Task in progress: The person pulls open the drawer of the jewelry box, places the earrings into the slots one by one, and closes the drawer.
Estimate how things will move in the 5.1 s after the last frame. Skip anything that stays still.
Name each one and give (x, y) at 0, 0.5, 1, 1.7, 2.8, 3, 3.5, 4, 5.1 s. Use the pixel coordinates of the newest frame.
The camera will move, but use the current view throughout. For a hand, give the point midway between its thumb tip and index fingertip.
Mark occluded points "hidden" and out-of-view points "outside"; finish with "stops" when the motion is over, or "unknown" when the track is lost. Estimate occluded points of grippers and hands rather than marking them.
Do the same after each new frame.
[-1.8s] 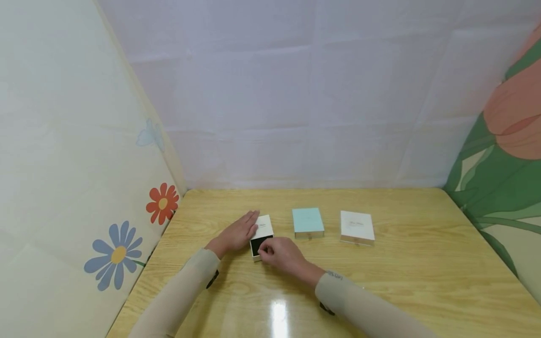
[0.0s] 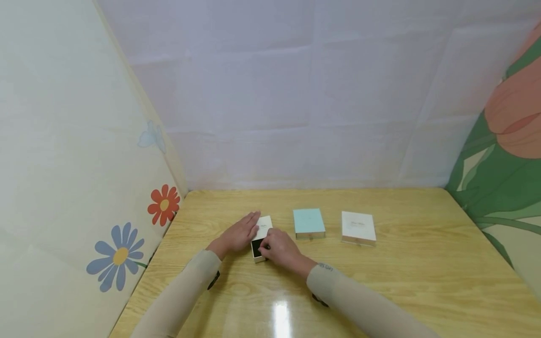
right hand: (263, 253) (265, 253) (264, 256) (264, 256) (271, 242) (272, 248) (272, 260) (271, 268) (267, 270)

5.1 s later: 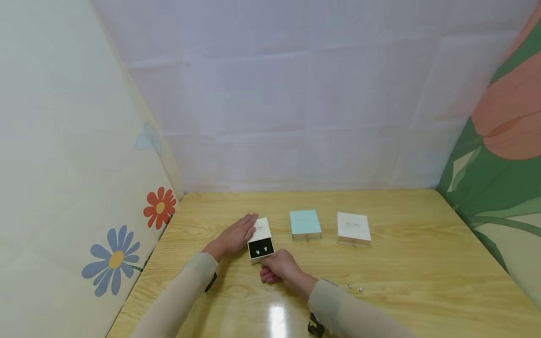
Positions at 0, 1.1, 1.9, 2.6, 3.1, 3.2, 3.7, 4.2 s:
right hand: (265, 271) (263, 265) (263, 262) (263, 259) (262, 257) stops

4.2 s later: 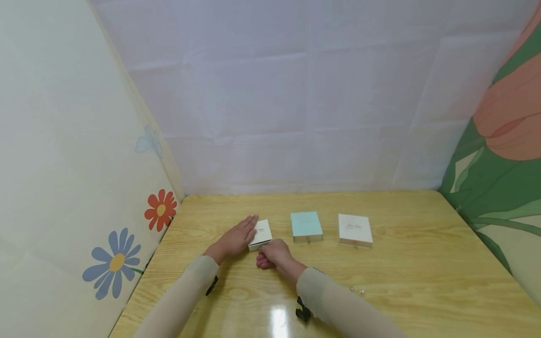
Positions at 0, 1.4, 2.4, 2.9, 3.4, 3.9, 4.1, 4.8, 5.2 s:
small cream jewelry box with drawer: (261, 235) (261, 233) (265, 237) (263, 243) (250, 248) stops
right hand: (263, 256) (263, 253) (266, 252) (274, 250) (287, 251) (302, 249) (307, 250) (310, 245) (308, 245)

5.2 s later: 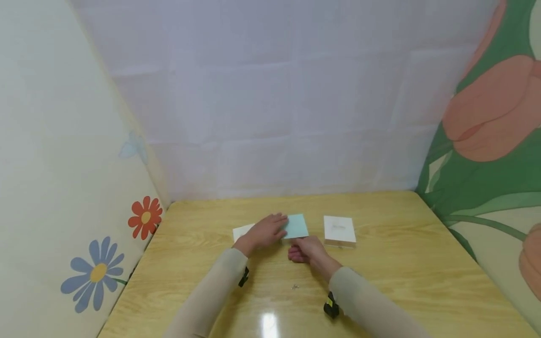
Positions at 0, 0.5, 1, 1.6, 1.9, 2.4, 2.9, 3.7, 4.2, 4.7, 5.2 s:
right hand: (296, 247) (295, 247) (294, 248) (293, 250) (294, 251) (294, 252) (295, 253) (296, 255) (296, 257) (296, 260) (297, 262)

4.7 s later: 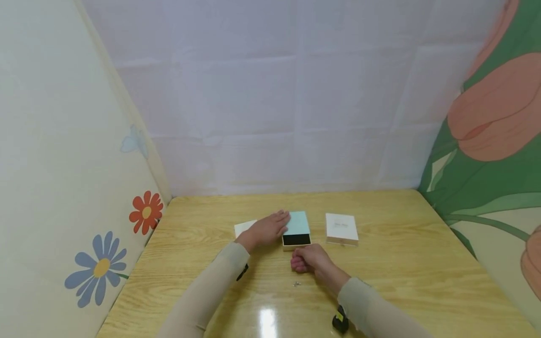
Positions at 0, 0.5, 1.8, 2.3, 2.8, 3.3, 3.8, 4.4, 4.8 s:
right hand: (299, 257) (299, 260) (300, 265) (300, 265) (300, 267) (297, 280) (297, 287) stops

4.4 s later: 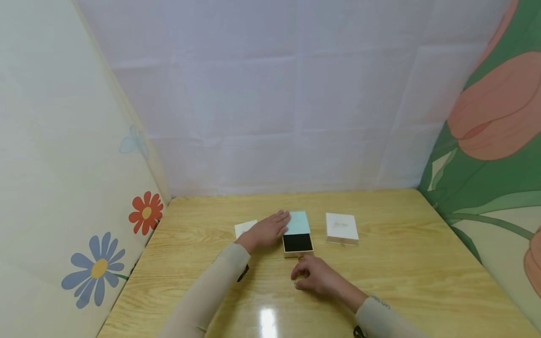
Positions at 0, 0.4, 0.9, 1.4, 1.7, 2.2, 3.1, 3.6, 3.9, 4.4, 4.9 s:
tiny silver earring: (294, 282) (293, 281) (291, 275) (292, 267) (293, 263) (292, 249) (290, 244) stops
right hand: (299, 288) (298, 286) (295, 280) (297, 273) (297, 268) (297, 255) (295, 247) stops

